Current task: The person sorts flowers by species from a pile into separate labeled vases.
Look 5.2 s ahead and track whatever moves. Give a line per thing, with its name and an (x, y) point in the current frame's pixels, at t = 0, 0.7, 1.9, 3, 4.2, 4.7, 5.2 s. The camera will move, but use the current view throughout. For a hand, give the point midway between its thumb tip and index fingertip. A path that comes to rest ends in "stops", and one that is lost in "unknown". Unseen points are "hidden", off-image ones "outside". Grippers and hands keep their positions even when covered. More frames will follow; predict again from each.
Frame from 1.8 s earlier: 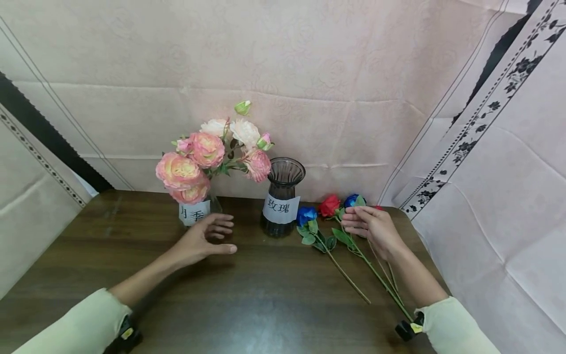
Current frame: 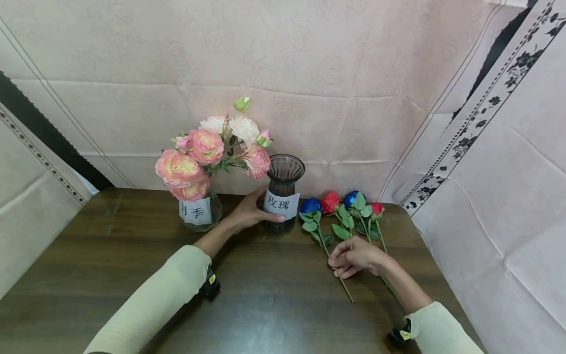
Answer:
blue rose: (318, 227) (322, 211) (357, 195) (389, 149) (346, 144) (346, 142) (319, 158)
right hand: (327, 265) (320, 245) (325, 214) (340, 159) (301, 166) (301, 162) (302, 177)

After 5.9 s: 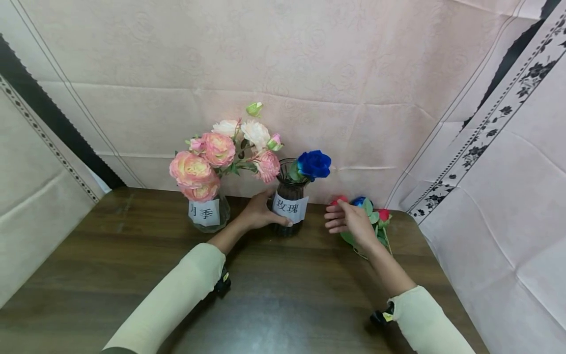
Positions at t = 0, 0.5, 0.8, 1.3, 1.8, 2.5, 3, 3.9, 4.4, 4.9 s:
blue rose: (365, 208) (365, 208) (365, 208) (365, 208) (365, 208) (368, 220) (370, 218) (384, 207) (402, 190) (409, 183)
right hand: (330, 205) (348, 211) (357, 218) (372, 233) (382, 251) (378, 264) (378, 257) (368, 237) (368, 219) (365, 200)

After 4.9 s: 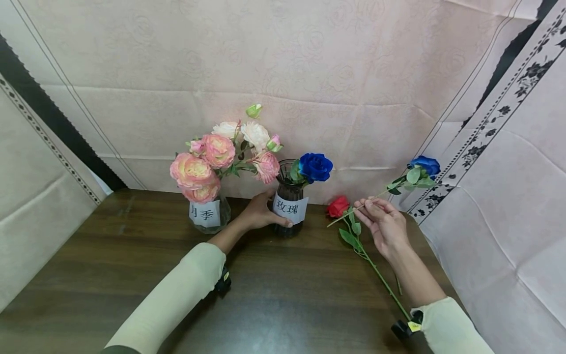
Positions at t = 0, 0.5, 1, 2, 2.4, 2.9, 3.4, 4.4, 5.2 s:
blue rose: (404, 182) (412, 173) (416, 164) (404, 146) (379, 138) (356, 146) (349, 145) (321, 150) (321, 150)
right hand: (365, 200) (364, 182) (363, 166) (348, 159) (328, 162) (312, 172) (315, 175) (332, 206) (372, 218)

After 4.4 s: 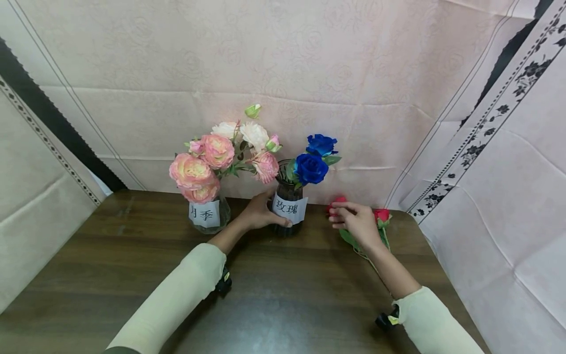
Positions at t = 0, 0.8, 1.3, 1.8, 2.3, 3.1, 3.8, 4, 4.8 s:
short-stemmed red rose: (384, 228) (384, 228) (384, 228) (384, 228) (381, 230) (376, 225) (382, 215) (384, 208) (404, 190)
right hand: (332, 206) (371, 218) (388, 230) (394, 249) (386, 261) (383, 255) (378, 238) (377, 232) (379, 206)

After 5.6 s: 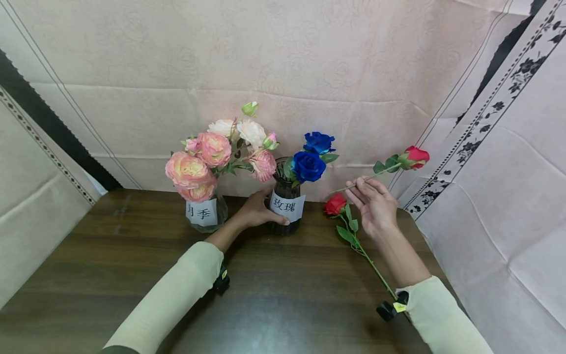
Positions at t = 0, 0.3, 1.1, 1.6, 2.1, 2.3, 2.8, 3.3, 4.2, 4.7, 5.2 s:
short-stemmed red rose: (394, 166) (389, 159) (359, 153) (358, 155) (362, 150) (377, 150) (350, 143) (345, 160) (333, 160) stops
right hand: (357, 178) (350, 170) (319, 168) (313, 170) (317, 165) (331, 160) (311, 171) (309, 173) (331, 194) (358, 211) (368, 239)

